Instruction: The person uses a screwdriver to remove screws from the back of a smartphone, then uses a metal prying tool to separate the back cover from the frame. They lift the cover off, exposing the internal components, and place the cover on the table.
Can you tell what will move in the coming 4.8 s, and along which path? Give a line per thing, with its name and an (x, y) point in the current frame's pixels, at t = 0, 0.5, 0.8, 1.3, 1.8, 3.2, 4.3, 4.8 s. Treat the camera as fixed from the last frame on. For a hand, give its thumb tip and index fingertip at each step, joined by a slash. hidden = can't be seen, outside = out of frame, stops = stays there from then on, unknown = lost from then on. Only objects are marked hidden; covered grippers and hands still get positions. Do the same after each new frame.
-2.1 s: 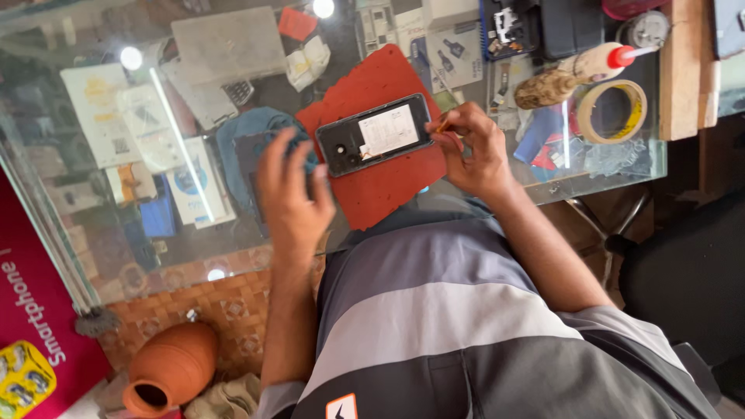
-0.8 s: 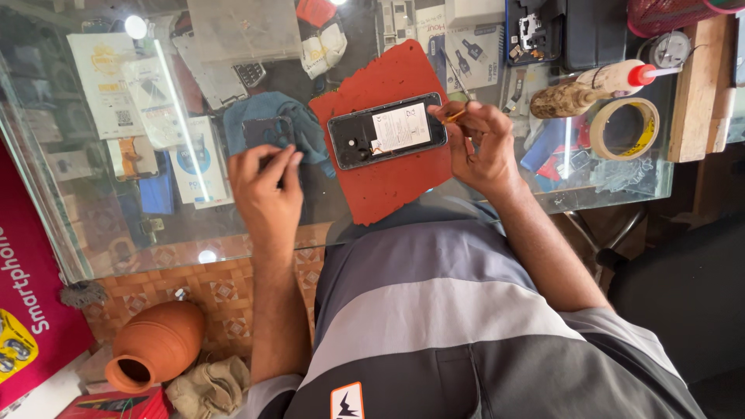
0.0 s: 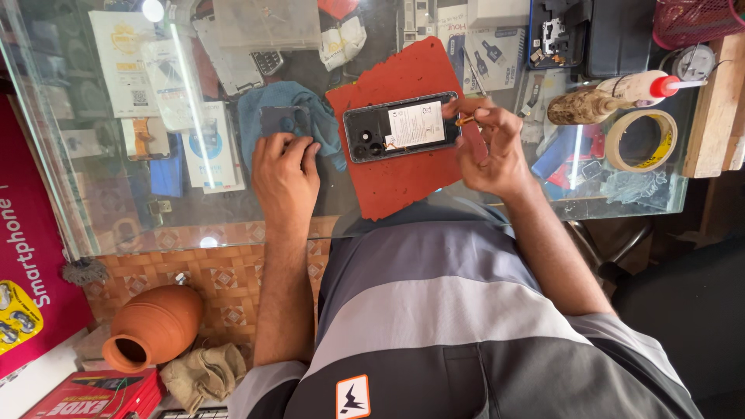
orange screwdriver: (464, 119) (484, 108) (478, 107) (484, 98) (475, 107) (450, 117) (447, 114) (515, 113)
left hand: (315, 146)/(308, 141) (304, 141)/(298, 141) (300, 165)/(279, 146) (306, 146)/(272, 122) (311, 132)/(298, 122) (280, 148)/(274, 132) (398, 205)/(391, 196) (315, 158)/(313, 157)
right hand: (464, 134)/(480, 119) (464, 113)/(502, 94) (459, 122)/(499, 97) (465, 106)/(501, 79) (466, 114)/(487, 90) (442, 133)/(474, 80) (436, 128)/(472, 81) (499, 125)/(560, 91)

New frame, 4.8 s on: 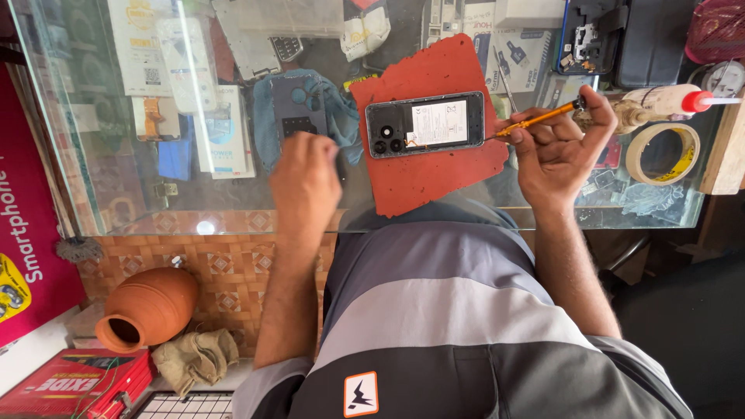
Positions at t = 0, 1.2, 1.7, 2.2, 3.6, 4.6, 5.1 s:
orange screwdriver: (537, 119) (547, 121) (511, 113) (492, 125) (501, 116) (507, 99) (499, 105)
left hand: (330, 150)/(329, 149) (368, 145)/(378, 134) (405, 148)/(401, 121) (426, 154)/(412, 116) (427, 159)/(456, 124) (399, 117)/(399, 108) (307, 128)/(302, 120)
right hand: (519, 129)/(584, 100) (532, 127)/(598, 100) (495, 124)/(540, 107) (483, 127)/(510, 124) (486, 124)/(511, 114) (490, 112)/(535, 87) (489, 113)/(522, 90)

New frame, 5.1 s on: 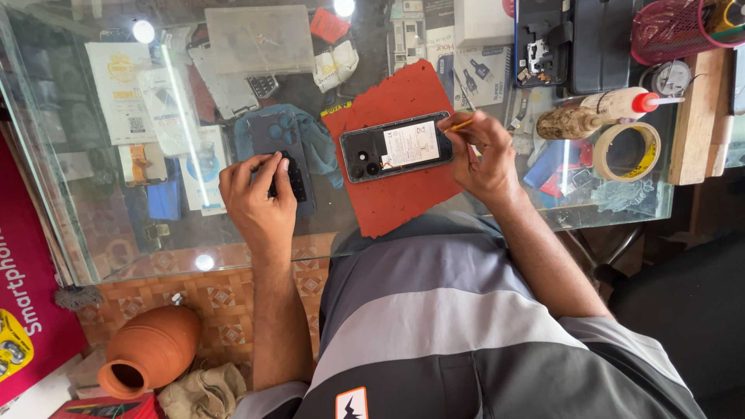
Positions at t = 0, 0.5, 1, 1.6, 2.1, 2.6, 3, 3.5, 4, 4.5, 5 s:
orange screwdriver: (461, 123) (454, 127) (447, 128) (446, 126) (478, 114) (492, 98) (484, 94) (454, 105) (458, 102) (416, 139) (427, 147)
left hand: (284, 161)/(279, 154) (267, 176)/(271, 150) (315, 165)/(308, 165) (285, 174)/(285, 160) (426, 147)/(424, 134) (433, 143)/(434, 136) (403, 134)/(395, 128) (283, 179)/(277, 180) (335, 165)/(336, 149) (439, 169)/(437, 133) (442, 170)/(434, 125)
right hand: (455, 130)/(477, 109) (451, 129)/(462, 120) (437, 142)/(457, 124) (454, 136)/(456, 121) (469, 122)/(503, 95) (481, 109)/(524, 75) (467, 105)/(507, 73) (436, 109)/(464, 87) (456, 113)/(471, 93) (453, 125)/(451, 101) (449, 140)/(433, 119)

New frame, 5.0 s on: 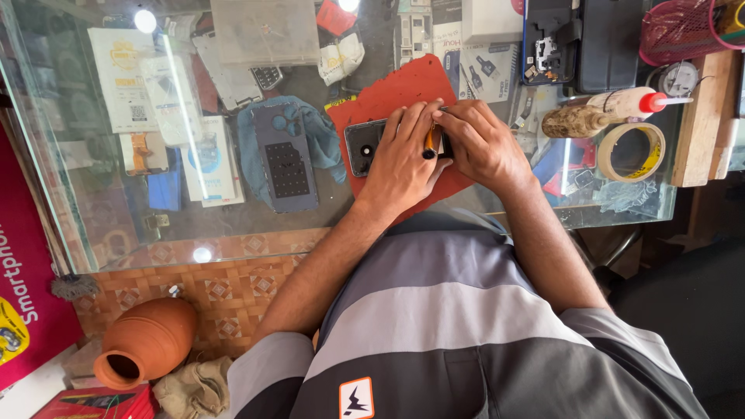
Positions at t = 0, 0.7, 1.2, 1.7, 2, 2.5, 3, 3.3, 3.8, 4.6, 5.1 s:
orange screwdriver: (431, 140) (444, 145) (489, 96) (485, 98) (481, 100) (471, 102) (495, 91) (515, 92) (527, 94) stops
left hand: (445, 163)/(438, 117) (442, 156)/(453, 129) (453, 163)/(442, 117) (455, 162)/(444, 119) (456, 163)/(443, 119) (452, 162)/(443, 120) (447, 126)/(446, 111) (451, 107)/(453, 101) (453, 100)/(452, 99) (448, 97)/(445, 100) (452, 96)/(445, 99)
right hand: (453, 132)/(438, 111) (452, 143)/(446, 134) (480, 103)/(515, 84) (474, 105)/(505, 91) (471, 105)/(501, 90) (465, 116)/(477, 106) (486, 101)/(524, 75) (501, 104)/(552, 77) (512, 105)/(568, 78) stops

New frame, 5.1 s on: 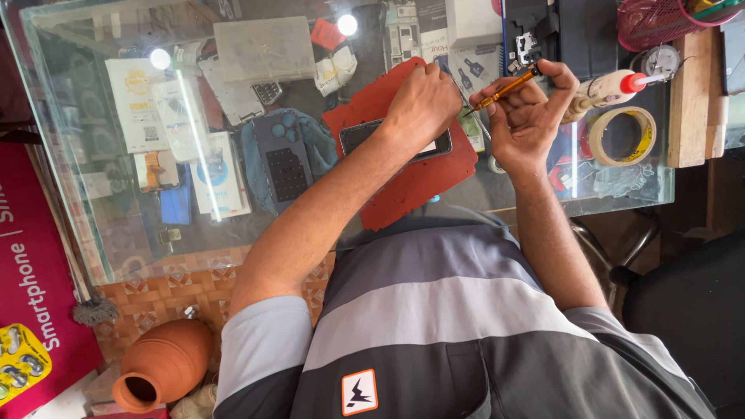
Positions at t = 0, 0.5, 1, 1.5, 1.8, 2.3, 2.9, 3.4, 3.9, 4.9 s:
smartphone with exposed battery: (396, 142) (396, 142) (390, 145) (387, 142) (387, 142) (387, 142) (387, 144) (390, 144) (369, 139) (387, 140)
orange screwdriver: (504, 91) (497, 97) (450, 92) (439, 90) (432, 85) (424, 96) (424, 94) (452, 82) (470, 90) (433, 139)
left hand: (435, 100)/(429, 104) (408, 101)/(415, 94) (407, 141)/(409, 123) (360, 133)/(373, 116) (308, 144)/(315, 131) (336, 153)/(338, 138) (371, 192)/(355, 142) (376, 186)/(368, 142) (343, 159)/(326, 134) (392, 169)/(383, 131)
right hand: (494, 102)/(540, 72) (482, 108)/(528, 78) (451, 106)/(478, 85) (430, 100)/(453, 79) (429, 97)/(456, 73) (444, 114)/(452, 99) (446, 107)/(452, 96) (463, 95)/(487, 74) (485, 117)/(498, 67) (441, 149)/(431, 134)

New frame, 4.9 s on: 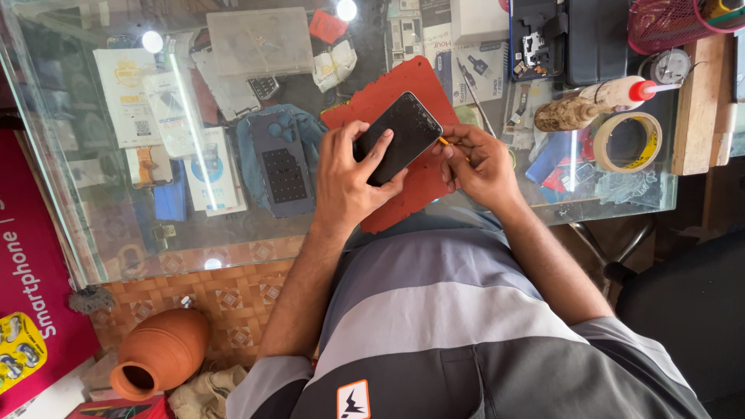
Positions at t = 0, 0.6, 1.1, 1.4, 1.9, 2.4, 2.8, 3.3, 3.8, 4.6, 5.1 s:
smartphone with exposed battery: (396, 140) (352, 150) (350, 155) (357, 159) (409, 135) (404, 132) (404, 132) (404, 132) (404, 132) (412, 128) (408, 141)
orange screwdriver: (447, 143) (467, 98) (463, 111) (463, 111) (463, 111) (463, 111) (463, 111) (463, 111) (463, 111) (463, 111) hidden
thin metal prying tool: (477, 104) (477, 104) (477, 104) (477, 104) (477, 104) (477, 104) (477, 104) (477, 104) (477, 104) (498, 54) (471, 96)
left hand: (399, 169)/(391, 130) (341, 159)/(356, 143) (320, 155)/(359, 137) (328, 160)/(366, 149) (394, 131)/(383, 135) (379, 176)/(376, 170) (403, 188)/(399, 173) (377, 184)/(374, 180) (281, 172)/(278, 158) (424, 159)/(405, 113) (408, 170)/(411, 128)
right hand: (449, 148)/(440, 133) (481, 126)/(472, 109) (427, 143)/(429, 139) (425, 136)/(431, 134) (446, 134)/(460, 136) (449, 142)/(456, 139) (409, 172)/(412, 175) (408, 169)/(409, 167) (484, 111)/(493, 108) (491, 81)/(501, 79) (476, 108)/(482, 101)

